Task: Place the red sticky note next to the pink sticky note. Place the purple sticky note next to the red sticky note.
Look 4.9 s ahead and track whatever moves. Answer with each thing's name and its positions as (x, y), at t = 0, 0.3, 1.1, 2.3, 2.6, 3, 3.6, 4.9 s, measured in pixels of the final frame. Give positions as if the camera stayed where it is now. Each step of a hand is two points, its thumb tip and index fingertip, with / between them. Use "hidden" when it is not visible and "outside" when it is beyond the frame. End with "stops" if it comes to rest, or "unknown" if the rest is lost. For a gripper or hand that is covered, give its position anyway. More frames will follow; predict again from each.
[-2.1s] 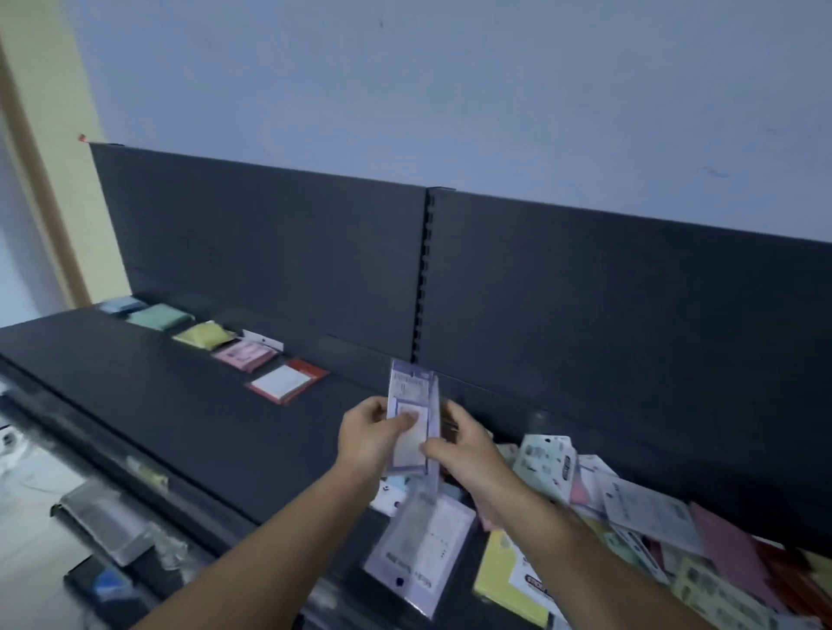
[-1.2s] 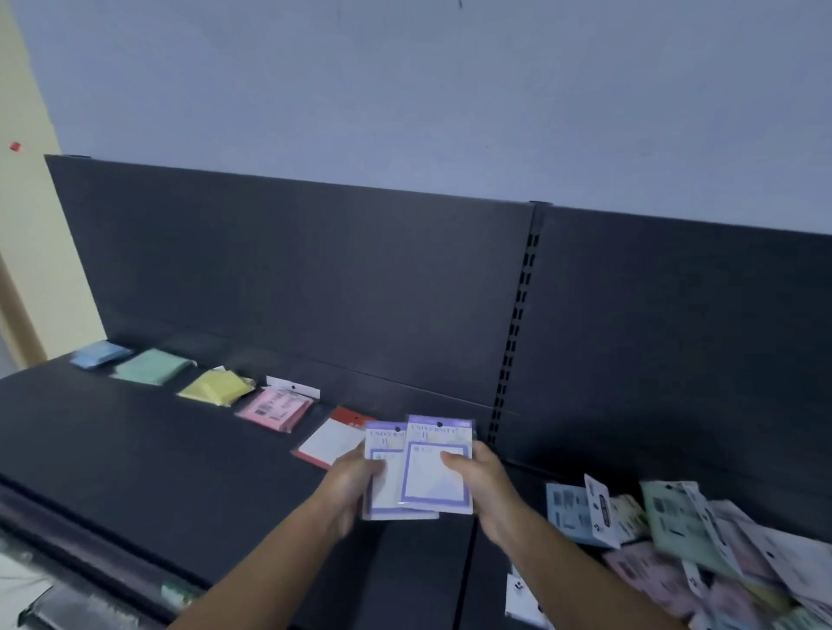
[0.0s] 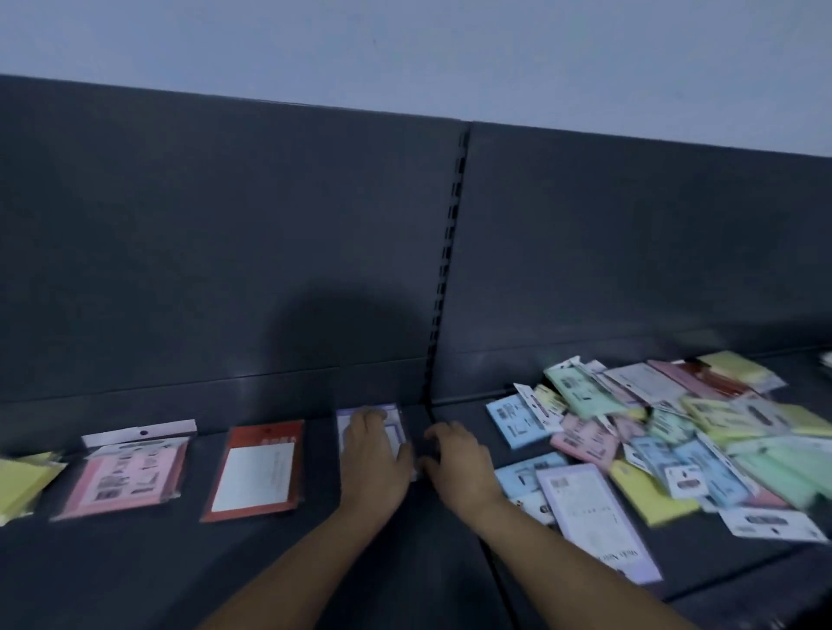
light blue sticky note pack: (529, 481) (529, 481) (533, 462) (405, 446) (268, 471) outside outside outside
light blue sticky note pack: (520, 417) (520, 417) (515, 414) (432, 453) (293, 510) outside outside outside
left hand: (405, 436)/(385, 407) (495, 466)/(489, 442) (528, 499)/(525, 485) (369, 418)/(366, 404) (214, 475)/(201, 462) outside outside outside
right hand: (424, 447)/(426, 428) (556, 472)/(540, 464) (551, 407)/(553, 422) (412, 421)/(387, 423) (278, 483)/(298, 400) outside outside outside

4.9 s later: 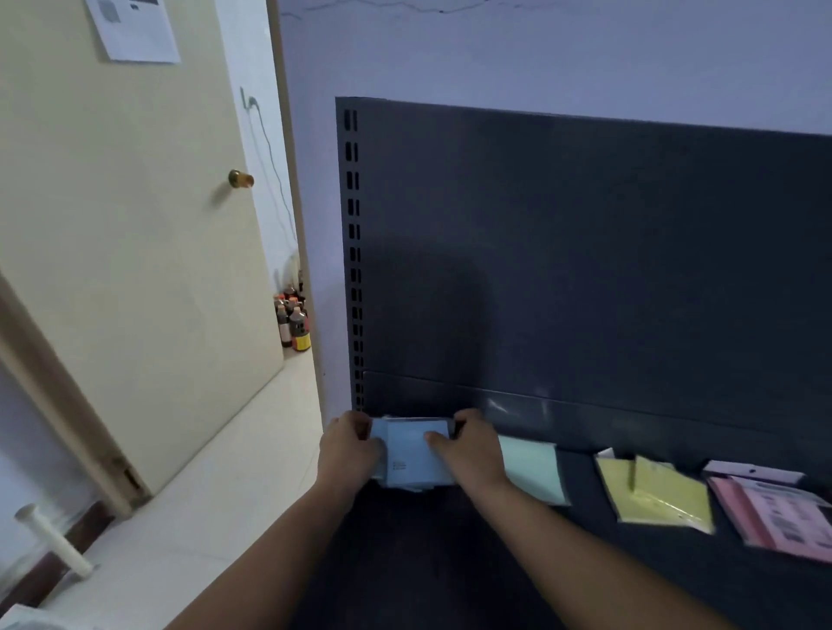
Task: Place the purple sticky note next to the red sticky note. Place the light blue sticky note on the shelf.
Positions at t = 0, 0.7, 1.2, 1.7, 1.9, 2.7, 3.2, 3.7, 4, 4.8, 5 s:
left hand: (373, 441)/(372, 422) outside outside outside outside outside outside outside outside outside outside
right hand: (427, 427)/(450, 412) outside outside outside outside outside outside outside outside outside outside

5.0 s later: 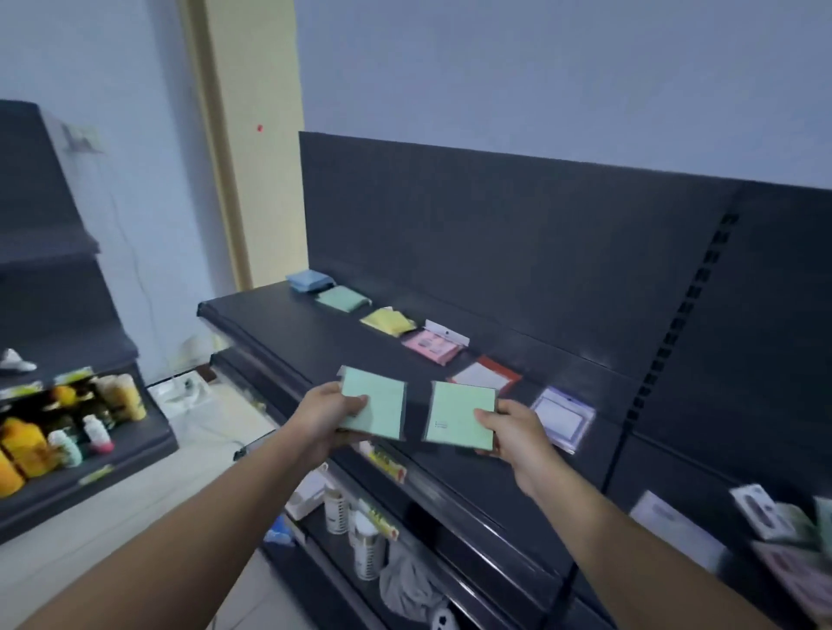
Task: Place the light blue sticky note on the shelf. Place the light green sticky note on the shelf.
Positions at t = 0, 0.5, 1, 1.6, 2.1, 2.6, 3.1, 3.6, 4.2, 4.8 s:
light green sticky note pad: (372, 403) (301, 349) (310, 301) (334, 288) hidden hidden hidden hidden hidden hidden
light green sticky note pad: (460, 414) (361, 351) (350, 301) (348, 291) stops
left hand: (365, 398)/(366, 393) (287, 349)/(294, 343) (299, 299)/(306, 296) (323, 284)/(332, 280) (334, 291)/(334, 273) (460, 368)/(477, 341) (724, 616)/(765, 576) outside outside outside
right hand: (476, 413)/(475, 405) (371, 346)/(371, 343) (357, 296)/(359, 290) (352, 291)/(352, 289) (353, 289)/(363, 292) (492, 388)/(505, 385) outside outside outside outside

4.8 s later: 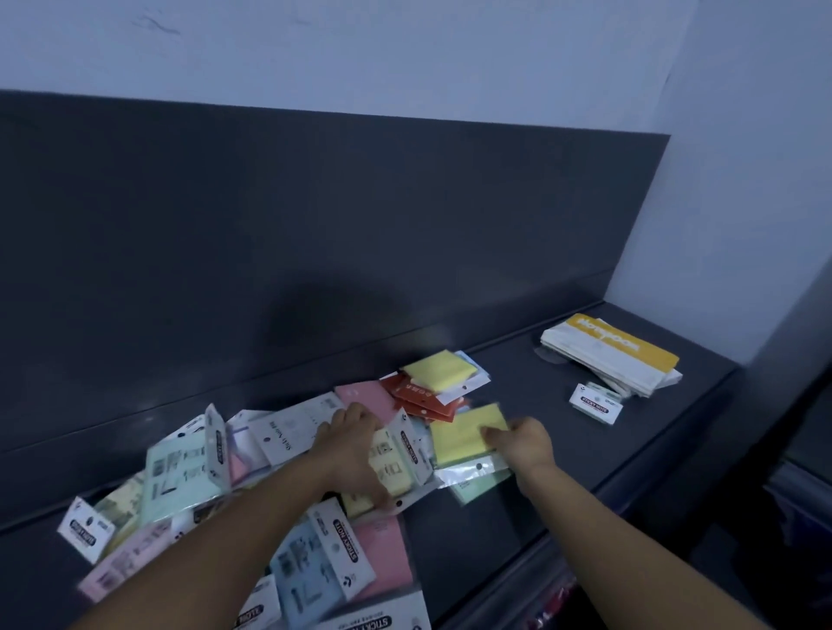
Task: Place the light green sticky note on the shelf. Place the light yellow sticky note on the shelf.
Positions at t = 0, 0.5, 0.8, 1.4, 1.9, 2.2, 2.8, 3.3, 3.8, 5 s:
yellow sticky note pack with barcode: (386, 465) (238, 444) outside hidden hidden hidden hidden hidden hidden hidden
plain yellow sticky note pack: (469, 439) (370, 396) (9, 541) hidden hidden hidden hidden hidden hidden hidden
left hand: (395, 503)/(381, 420) (222, 421)/(227, 419) outside unknown
right hand: (474, 426)/(490, 439) (407, 377)/(404, 374) (75, 480)/(63, 480) unknown

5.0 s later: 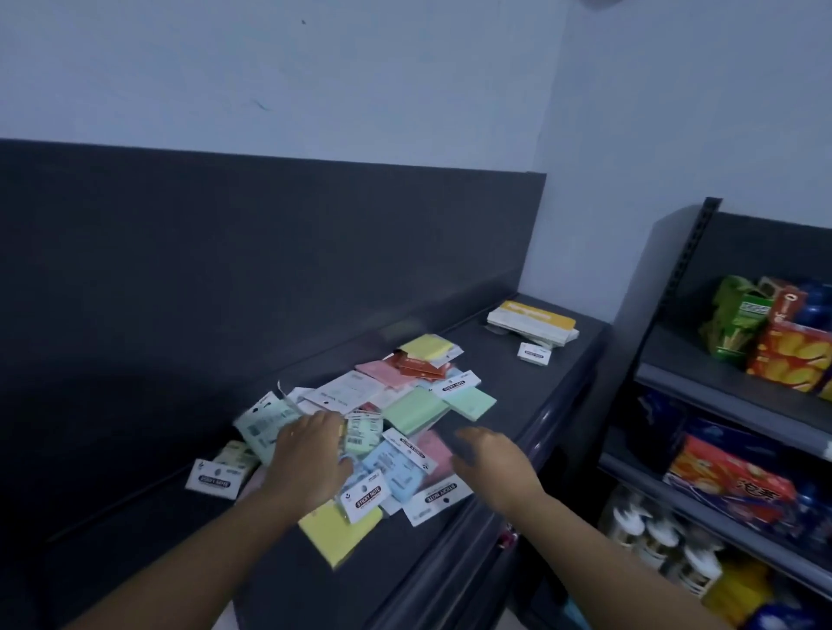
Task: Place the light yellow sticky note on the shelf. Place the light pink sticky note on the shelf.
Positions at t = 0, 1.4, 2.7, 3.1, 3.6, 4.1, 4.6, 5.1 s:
pink sticky note pack with white header: (383, 373) (377, 364) outside hidden hidden outside outside outside
left hand: (353, 444)/(348, 415) (313, 503)/(278, 454) unknown
right hand: (455, 453)/(458, 450) (408, 373)/(370, 347) outside unknown

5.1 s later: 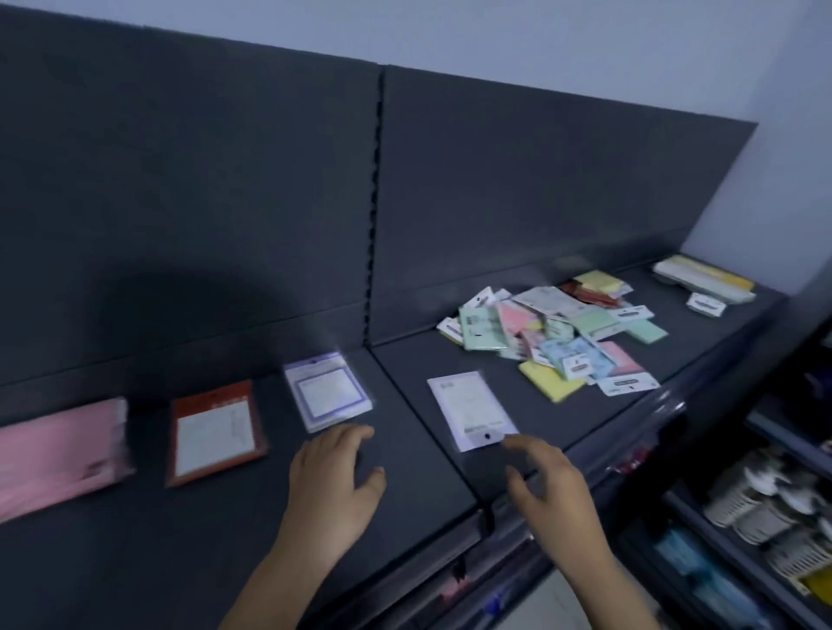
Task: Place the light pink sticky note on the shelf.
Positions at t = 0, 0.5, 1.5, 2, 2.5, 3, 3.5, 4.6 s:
green sticky note pack with barcode: (482, 326) (482, 326) (474, 334) (492, 337) (505, 364) (506, 363) (515, 378) outside
plain green sticky note pack: (594, 321) (594, 321) (602, 320) (599, 318) (596, 316) (620, 307) (644, 290) (358, 520)
left hand: (381, 451)/(375, 411) (549, 412)/(543, 388) (495, 339)/(460, 334) (499, 335)/(504, 340) (512, 363)/(515, 367) (516, 360)/(520, 367) (522, 375)/(531, 385) outside
right hand: (508, 468)/(496, 440) (684, 451)/(677, 426) (614, 314)/(623, 316) unknown

